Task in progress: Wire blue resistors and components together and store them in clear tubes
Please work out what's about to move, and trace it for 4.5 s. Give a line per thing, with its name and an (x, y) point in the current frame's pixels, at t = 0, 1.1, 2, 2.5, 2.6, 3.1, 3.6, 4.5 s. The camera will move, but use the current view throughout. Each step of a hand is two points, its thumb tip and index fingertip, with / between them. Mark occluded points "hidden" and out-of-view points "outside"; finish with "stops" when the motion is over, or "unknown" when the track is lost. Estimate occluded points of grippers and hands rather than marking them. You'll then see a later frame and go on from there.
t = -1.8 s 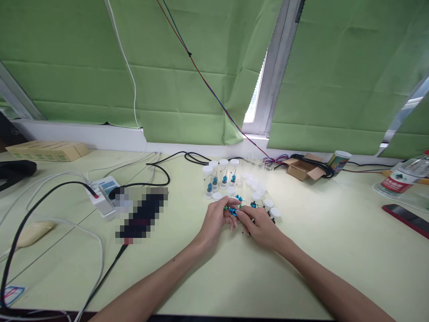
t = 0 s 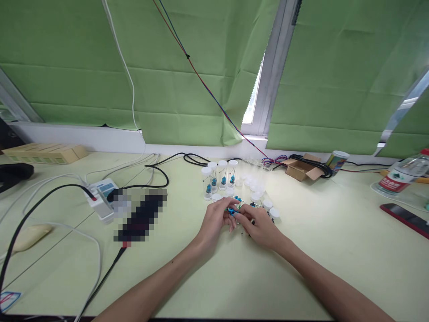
blue components wired together: (231, 211) (236, 214) (239, 220) (241, 223) (241, 225) (245, 233) (255, 217) (268, 194)
left hand: (232, 199)/(240, 204) (238, 206)/(239, 205) (239, 204)/(240, 207) (245, 209)/(248, 216) (246, 211)/(250, 219) (253, 220)/(250, 231) (251, 218)/(251, 226) (246, 211)/(242, 232)
right hand: (237, 215)/(243, 225) (238, 214)/(242, 226) (239, 212)/(245, 227) (241, 207)/(239, 212) (242, 206)/(240, 215) (243, 206)/(245, 217) (248, 200)/(253, 212) (275, 179)/(275, 190)

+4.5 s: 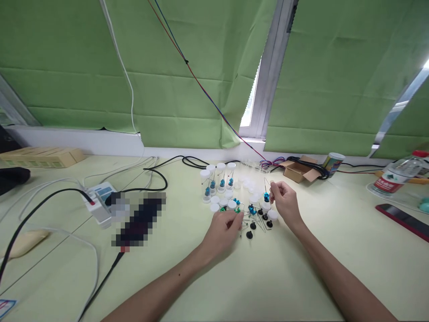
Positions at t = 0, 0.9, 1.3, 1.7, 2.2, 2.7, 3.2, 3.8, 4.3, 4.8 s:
blue components wired together: (266, 196) (271, 195) (273, 194) (272, 195) (275, 198) (270, 199) (257, 201) (251, 206) (253, 202) (248, 203)
clear plastic tube: hidden hidden (258, 173) (260, 179) (267, 184) (233, 210) (229, 201) (233, 205) (235, 209) (238, 213)
left hand: (244, 213)/(240, 234) (262, 183)/(264, 171) (266, 182)/(264, 180) (265, 185)/(262, 185) (272, 179)/(270, 182) (239, 209)/(239, 198) (234, 202)/(232, 192) (238, 207)/(237, 196) (240, 211)/(241, 200) (245, 214)/(246, 203)
right hand: (272, 182)/(273, 192) (275, 181)/(278, 193) (276, 181)/(276, 191) (273, 182)/(273, 189) (275, 182)/(275, 190) (268, 184)/(265, 190) (257, 191)/(255, 194) (261, 190)/(262, 199) (267, 187)/(271, 195) (264, 187)/(266, 195)

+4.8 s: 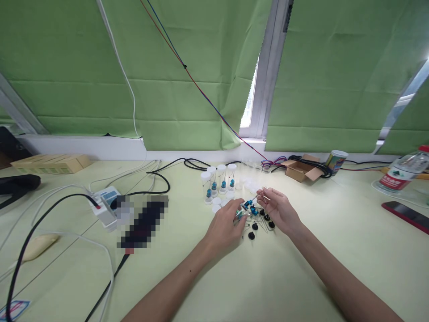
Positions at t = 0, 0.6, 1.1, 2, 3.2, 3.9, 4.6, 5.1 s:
blue components wired together: (248, 204) (246, 209) (246, 210) (245, 211) (242, 213) stops
right hand: (264, 188)/(267, 196) (262, 192)/(265, 199) (260, 192)/(264, 199) (257, 194)/(258, 196) (253, 199)/(256, 199) stops

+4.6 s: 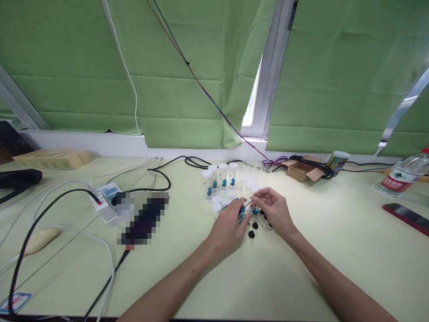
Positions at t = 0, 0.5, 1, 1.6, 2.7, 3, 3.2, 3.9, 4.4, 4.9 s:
right hand: (252, 198)/(257, 197) (252, 198)/(257, 197) (251, 198)/(257, 199) (251, 198)/(255, 199) (253, 196)/(258, 198) (254, 195)/(259, 197) (254, 195)/(259, 197) (253, 196)/(259, 197) (252, 197)/(258, 198) (259, 191)/(258, 198)

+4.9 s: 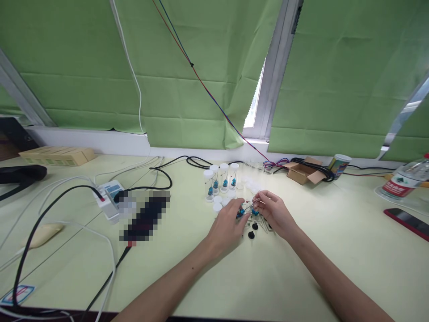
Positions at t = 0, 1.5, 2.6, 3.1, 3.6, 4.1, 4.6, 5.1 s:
left hand: (247, 214)/(248, 204) (248, 214)/(249, 202) (248, 215)/(250, 205) (249, 216)/(250, 204) (248, 218)/(248, 205) (246, 214)/(246, 208) (238, 215)/(241, 215) (238, 216)/(240, 217)
right hand: (260, 192)/(259, 199) (258, 197)/(249, 198) (255, 202)/(253, 201) (251, 205)/(251, 202) (253, 202)/(253, 201) (259, 198)/(259, 196) (258, 202)/(251, 197) (257, 203)/(249, 199)

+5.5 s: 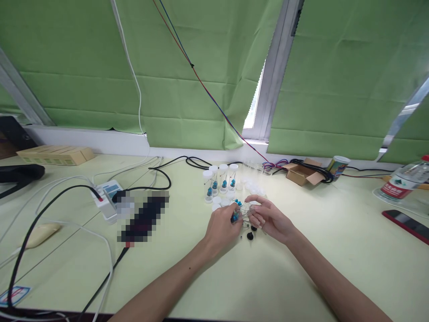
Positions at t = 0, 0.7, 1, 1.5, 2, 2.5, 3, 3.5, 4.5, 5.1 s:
blue components wired together: (235, 216) (235, 217) (235, 218) (235, 218) (235, 217) (234, 215) (231, 210) (230, 214) (223, 209) (228, 218)
clear plastic tube: (239, 214) (240, 214) (240, 213) (240, 214) (240, 214) (238, 211) (233, 205) (231, 206) (225, 206) (228, 218)
left hand: (237, 217)/(239, 220) (236, 218)/(238, 222) (237, 219)/(238, 222) (236, 219)/(238, 222) (236, 220)/(238, 223) (240, 215)/(240, 219) (240, 206)/(237, 208) (240, 208)/(238, 207) (234, 196)/(229, 193) (221, 193)/(229, 194)
right hand: (254, 207)/(247, 202) (253, 209)/(249, 204) (252, 210)/(249, 204) (252, 211)/(249, 204) (252, 211)/(250, 205) (254, 202)/(249, 201) (251, 199)/(252, 209) (250, 202)/(251, 211) (252, 200)/(252, 207) (244, 217)/(241, 210)

